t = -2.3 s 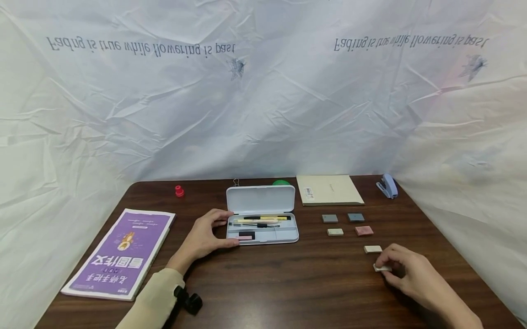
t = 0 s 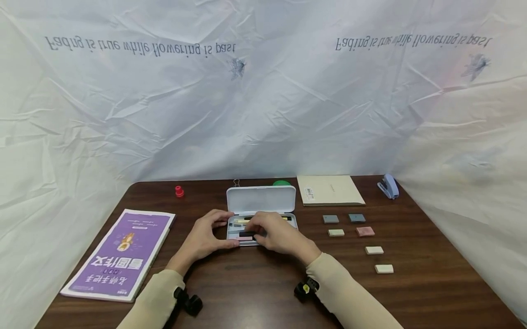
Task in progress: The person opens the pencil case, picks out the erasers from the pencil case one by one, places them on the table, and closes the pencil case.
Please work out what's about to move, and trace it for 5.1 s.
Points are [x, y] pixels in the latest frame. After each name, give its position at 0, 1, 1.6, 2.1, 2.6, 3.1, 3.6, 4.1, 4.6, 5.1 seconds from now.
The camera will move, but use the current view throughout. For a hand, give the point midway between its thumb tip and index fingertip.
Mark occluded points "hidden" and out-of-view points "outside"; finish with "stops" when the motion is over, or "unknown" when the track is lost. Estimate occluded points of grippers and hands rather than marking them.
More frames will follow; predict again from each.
black eraser: [247, 234] [288, 211] [342, 234] [342, 245] stops
right hand: [250, 236] [294, 214] [349, 236] [348, 249] [346, 250] [316, 225] [267, 216] [245, 233] [242, 241] [244, 236]

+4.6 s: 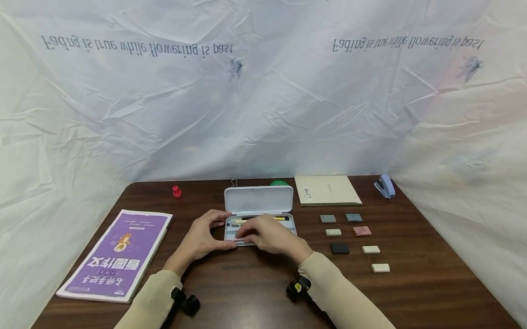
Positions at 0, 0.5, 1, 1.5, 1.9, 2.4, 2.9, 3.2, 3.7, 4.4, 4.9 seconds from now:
light pink eraser: [242, 239] [244, 237] [264, 219] [319, 215] [345, 240] [346, 258] [348, 264] [348, 267] [349, 266] hidden hidden
right hand: [240, 241] [242, 236] [264, 220] [321, 217] [348, 244] [349, 264] [350, 269] [350, 274] [338, 233] [294, 212] [293, 218]

